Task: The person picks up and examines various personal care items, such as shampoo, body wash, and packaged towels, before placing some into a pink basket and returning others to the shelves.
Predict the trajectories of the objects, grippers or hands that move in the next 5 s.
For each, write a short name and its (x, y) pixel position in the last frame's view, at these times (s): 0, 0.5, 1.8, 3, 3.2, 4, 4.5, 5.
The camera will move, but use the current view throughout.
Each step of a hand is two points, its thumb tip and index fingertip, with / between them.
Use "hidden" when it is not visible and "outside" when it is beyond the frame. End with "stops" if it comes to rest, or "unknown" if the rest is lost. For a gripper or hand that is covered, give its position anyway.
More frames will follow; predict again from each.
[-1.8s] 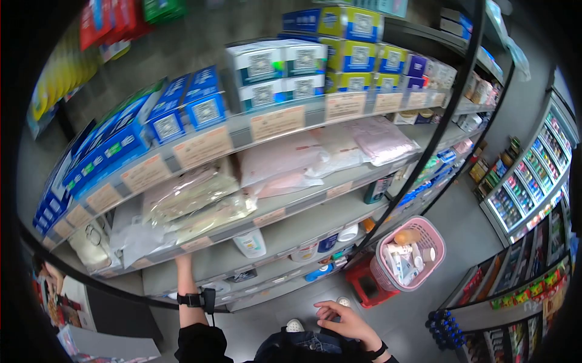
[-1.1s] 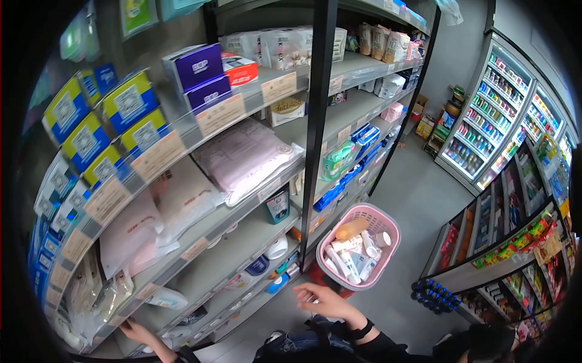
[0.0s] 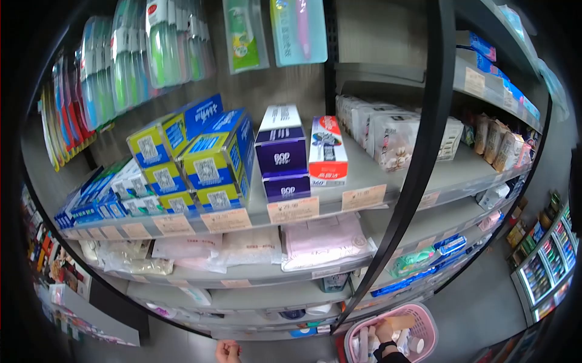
orange pump bottle: (399, 322) (399, 334) (233, 336) hidden hidden hidden hidden hidden
left hand: (234, 343)/(235, 344) (256, 345)/(255, 344) (233, 346)/(225, 328) (228, 307)/(225, 301) (230, 307)/(225, 300) (244, 342)/(244, 340) (252, 342)/(252, 340) (251, 344)/(251, 341)
right hand: (377, 322)/(379, 322) (403, 327)/(406, 323) (223, 353)/(227, 333) (340, 362)/(345, 353) (358, 360)/(364, 355) (356, 352)/(380, 346) (355, 354)/(379, 350) (362, 351)/(376, 349)

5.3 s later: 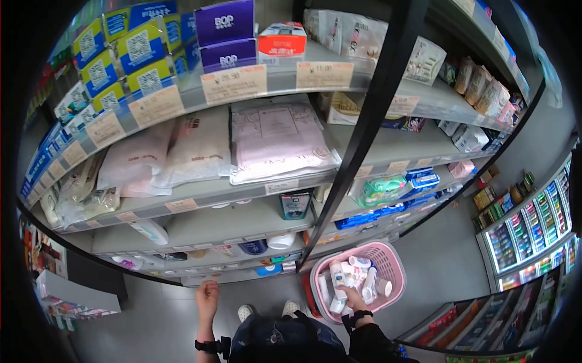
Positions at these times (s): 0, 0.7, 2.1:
white Pantene bottle with gold cap: (338, 280) (273, 292) (136, 281)
second white Pantene bottle with gold cap: (348, 275) (292, 282) (212, 290)
left hand: (216, 288)/(216, 284) (271, 299)/(275, 279) (144, 279)/(151, 272)
right hand: (338, 287)/(339, 285) (287, 315)/(289, 280) (206, 284)/(216, 274)

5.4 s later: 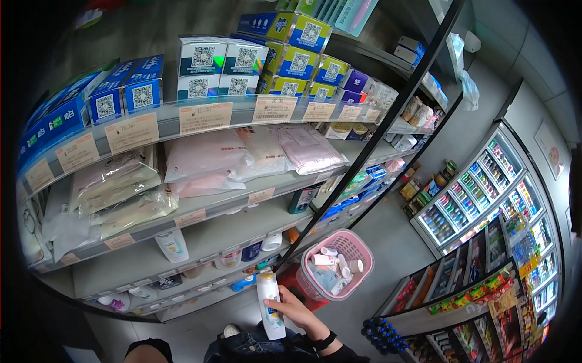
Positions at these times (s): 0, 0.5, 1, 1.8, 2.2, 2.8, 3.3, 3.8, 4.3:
second white Pantene bottle with gold cap: hidden hidden (239, 260) (195, 235) hidden hidden hidden hidden hidden

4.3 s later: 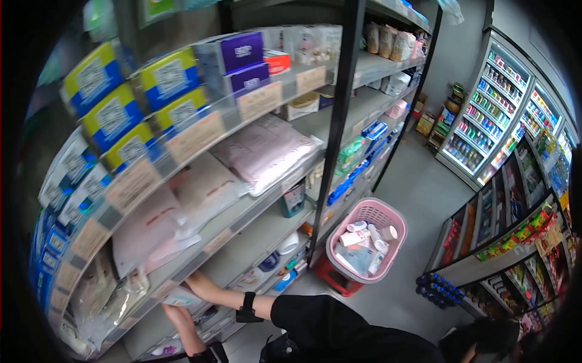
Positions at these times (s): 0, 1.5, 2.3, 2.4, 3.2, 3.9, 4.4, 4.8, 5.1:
white body wash bottle with blue cap: (376, 239) (376, 236) (287, 295) (262, 311) (237, 354) (157, 331) (163, 304) hidden hidden
left hand: (160, 295)/(165, 283) (236, 311)/(244, 310) (282, 308)/(271, 293) (257, 320)/(245, 305) (240, 355)/(221, 337) (151, 324)/(135, 314) (153, 305)/(140, 295) (157, 297)/(147, 290) (156, 290)/(147, 283)
right hand: (181, 273)/(179, 267) (371, 234)/(370, 237) (322, 308)/(308, 276) (301, 329)/(283, 296) outside/(239, 341) (295, 338)/(280, 322) (303, 328)/(291, 312) (302, 326)/(292, 308) (306, 326)/(298, 308)

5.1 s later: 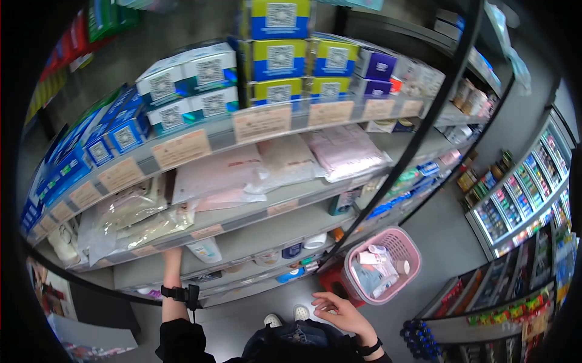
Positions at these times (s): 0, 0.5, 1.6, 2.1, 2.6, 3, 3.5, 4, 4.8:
white bottle with pink label: (371, 259) (371, 259) (371, 259) (365, 262) (358, 266) (349, 271) (284, 298) (288, 219) (275, 217)
left hand: (175, 234)/(168, 224) (169, 258)/(167, 253) unknown
right hand: (317, 314)/(315, 296) (310, 320)/(307, 314) unknown

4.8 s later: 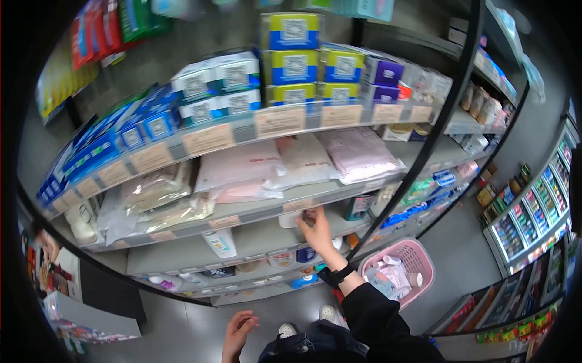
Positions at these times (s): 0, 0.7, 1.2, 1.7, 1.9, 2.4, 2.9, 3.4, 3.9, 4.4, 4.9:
light blue towel pack with orange label: (379, 282) (379, 282) (374, 285) (379, 280) (386, 274) (387, 260) (312, 285) (291, 297) (294, 300) (264, 295) (276, 250)
left hand: (252, 321)/(252, 313) (288, 265)/(283, 243) (293, 265)/(282, 238) (294, 267)/(283, 238) (293, 266)/(284, 238) (333, 275)/(327, 259) (301, 304)/(290, 284) (270, 322)/(261, 296) (269, 324)/(260, 298) (233, 322)/(218, 299) (268, 304)/(248, 273)
right hand: (299, 220)/(309, 205) (386, 288)/(390, 286) (380, 294)/(382, 292) (384, 279)/(385, 283) (394, 272)/(396, 275) (418, 257)/(412, 251) (353, 280)/(340, 261) (339, 300)/(324, 271) (325, 303)/(320, 287) (325, 312)/(316, 281) (296, 324)/(321, 286)

